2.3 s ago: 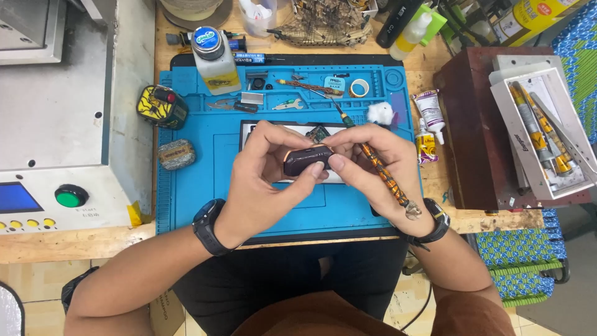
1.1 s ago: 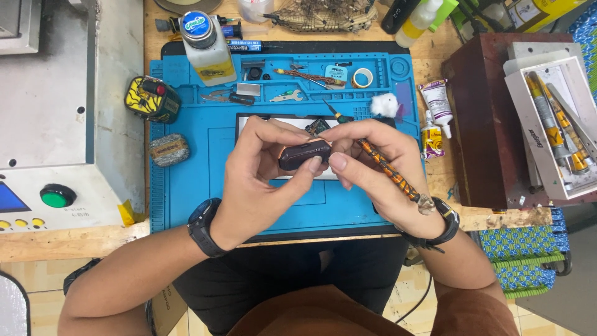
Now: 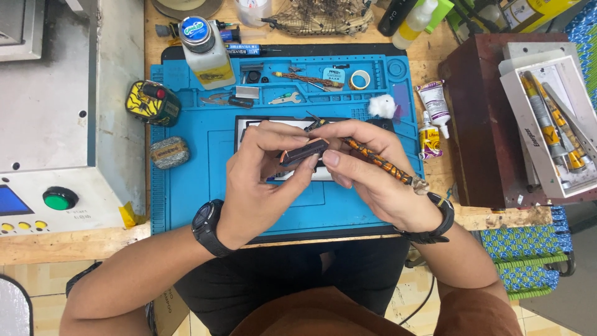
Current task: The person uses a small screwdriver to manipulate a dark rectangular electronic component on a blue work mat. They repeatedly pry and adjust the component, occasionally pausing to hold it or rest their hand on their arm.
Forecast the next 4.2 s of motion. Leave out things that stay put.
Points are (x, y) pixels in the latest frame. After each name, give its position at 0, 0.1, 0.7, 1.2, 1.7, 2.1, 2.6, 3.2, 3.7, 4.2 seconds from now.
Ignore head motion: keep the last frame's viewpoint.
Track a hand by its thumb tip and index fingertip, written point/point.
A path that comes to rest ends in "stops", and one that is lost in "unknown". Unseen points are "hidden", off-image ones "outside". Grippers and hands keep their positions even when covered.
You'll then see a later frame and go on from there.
orange and black patterned screwdriver: (374, 159) (374, 158) (373, 158) (374, 167) (373, 173) (371, 173) (369, 174) stops
left hand: (315, 164)/(301, 143) (315, 161)/(302, 143) (315, 163)/(302, 144) (314, 164)/(308, 141) (310, 154)/(304, 139) stops
right hand: (326, 155)/(313, 135) (327, 155)/(311, 134) (325, 156)/(310, 137) (324, 160)/(312, 137) (322, 160)/(315, 135) (324, 160)/(316, 138) (321, 159)/(315, 139) (321, 160)/(317, 139) (314, 167)/(314, 143) (316, 162)/(316, 143)

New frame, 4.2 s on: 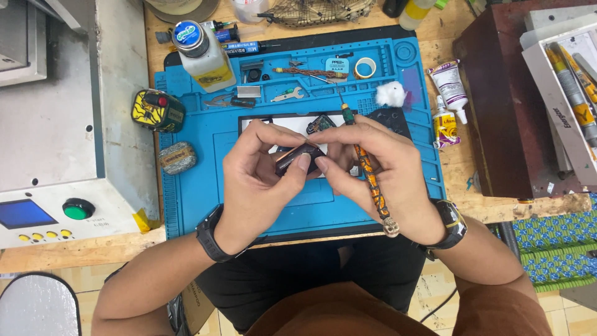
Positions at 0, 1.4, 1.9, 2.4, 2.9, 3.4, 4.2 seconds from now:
left hand: (306, 157)/(299, 145) (311, 165)/(303, 149) (312, 163)/(303, 149) (312, 164)/(302, 149) stops

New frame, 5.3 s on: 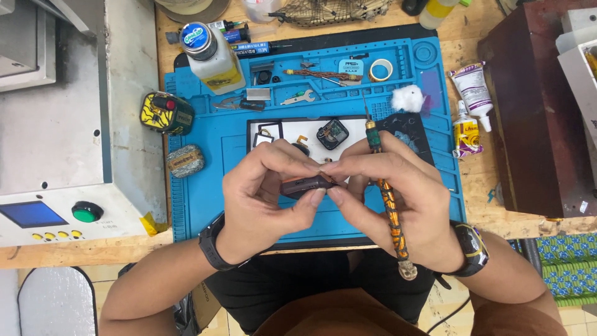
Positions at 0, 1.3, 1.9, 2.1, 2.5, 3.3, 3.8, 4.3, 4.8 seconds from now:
dark rectangular electronic component: (307, 185) (290, 149) (283, 146) (285, 149) (285, 151) (286, 155) (284, 157) (283, 166) (284, 176)
orange and black patterned screwdriver: (387, 192) (418, 182) (368, 152) (365, 161) (360, 161) (365, 168) (369, 167) (375, 177) (369, 180)
left hand: (323, 194)/(310, 175) (301, 146)/(300, 127) (296, 139)/(293, 119) (294, 135)/(291, 118) (297, 139)/(294, 123) (299, 146)/(294, 126) (296, 150)/(297, 125) (296, 161)/(296, 133) (294, 172)/(291, 148)
right hand: (332, 189)/(332, 168) (399, 132)/(347, 104) (310, 142)/(295, 126) (304, 171)/(294, 136) (301, 174)/(288, 135) (306, 170)/(288, 137) (312, 164)/(293, 134) (316, 169)/(297, 140) (315, 175)/(295, 150)

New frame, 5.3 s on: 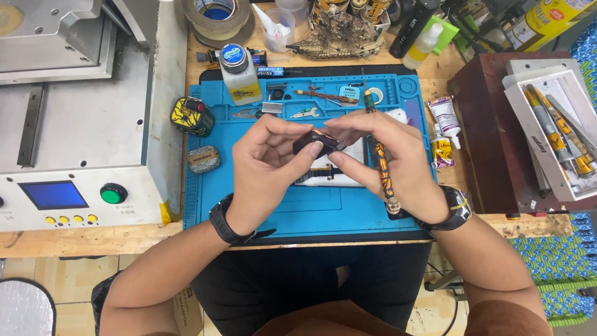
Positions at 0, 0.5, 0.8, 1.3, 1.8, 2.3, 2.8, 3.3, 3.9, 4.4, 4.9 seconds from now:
dark rectangular electronic component: (315, 144) (319, 149) (318, 149) (319, 149) (322, 145) (330, 151) (325, 147) (327, 164) stops
orange and black patterned screwdriver: (380, 152) (380, 150) (378, 150) (382, 149) (462, 122) (449, 190) (437, 186) (532, 119) (448, 172) (437, 176) (435, 174)
left hand: (314, 147)/(306, 132) (316, 145)/(317, 124) (316, 145)/(316, 125) (316, 146)/(317, 126) (321, 145)/(323, 121) (326, 149)/(330, 129) (326, 148)/(335, 128) (332, 171)/(339, 148) (331, 173)/(339, 142) stops
right hand: (330, 153)/(329, 121) (333, 147)/(332, 124) (332, 149)/(331, 126) (334, 145)/(334, 126) (439, 94)/(439, 64) (417, 176)/(412, 170) (408, 176)/(403, 171) (500, 122)/(463, 128) (409, 178)/(387, 168) (395, 175)/(378, 168) (395, 175)/(378, 166)

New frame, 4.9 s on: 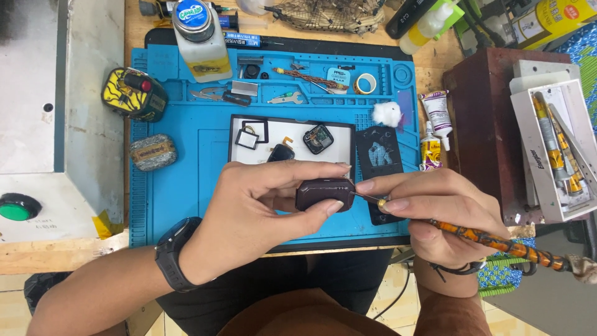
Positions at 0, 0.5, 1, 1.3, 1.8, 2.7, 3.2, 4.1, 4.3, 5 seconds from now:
dark rectangular electronic component: (326, 194) (326, 195) (323, 188) (320, 179) (339, 187) (338, 190) stops
orange and black patterned screwdriver: (476, 236) (479, 236) (482, 229) (391, 205) (395, 202) (393, 200) (395, 201) (389, 202) stops
left hand: (335, 210)/(344, 171) (336, 211)/(344, 172) (332, 201)/(339, 169) (332, 184)/(340, 150) (337, 190)/(336, 165) (334, 191)/(335, 172) (336, 195)/(336, 174) (337, 197)/(335, 181) stops
right hand: (421, 228)/(393, 206) (423, 228)/(397, 208) (443, 210)/(406, 190) (342, 196)/(356, 177) (350, 183)/(362, 172) (348, 184)/(358, 175) (349, 187)/(358, 176) (347, 190)/(356, 179) (348, 190)/(357, 179) (341, 190)/(351, 175)

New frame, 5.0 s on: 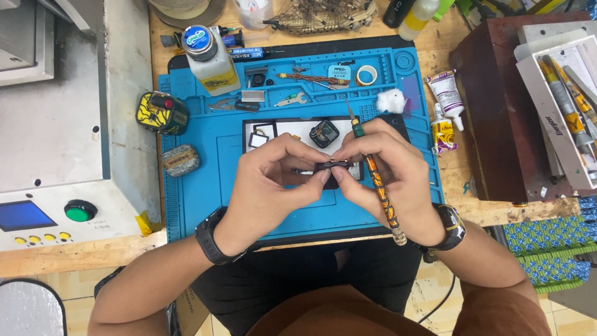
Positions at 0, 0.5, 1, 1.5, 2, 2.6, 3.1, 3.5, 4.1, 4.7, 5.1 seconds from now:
dark rectangular electronic component: (330, 172) (331, 169) (333, 168) (336, 173) (336, 175) (337, 175) (336, 171) (335, 171) (304, 141) (304, 133) (315, 139)
orange and black patterned screwdriver: (374, 174) (377, 172) (379, 171) (381, 176) (383, 177) (383, 179) (379, 174) (381, 178) (475, 202) hidden hidden
left hand: (328, 176)/(327, 161) (329, 174)/(324, 162) (328, 172)/(326, 158) (329, 175)/(328, 162) (329, 181)/(330, 165) (329, 181)/(330, 165) (329, 173)/(327, 162) (326, 169)/(328, 154) (291, 130)/(293, 116) (294, 121)/(295, 114) (303, 128)/(304, 122)
right hand: (331, 169)/(337, 155) (334, 165)/(339, 151) (335, 164)/(341, 150) (336, 170)/(344, 154) (340, 174)/(347, 159) (341, 174)/(346, 160) (337, 168)/(343, 154) (340, 165)/(340, 154) (497, 145)/(448, 64) unknown

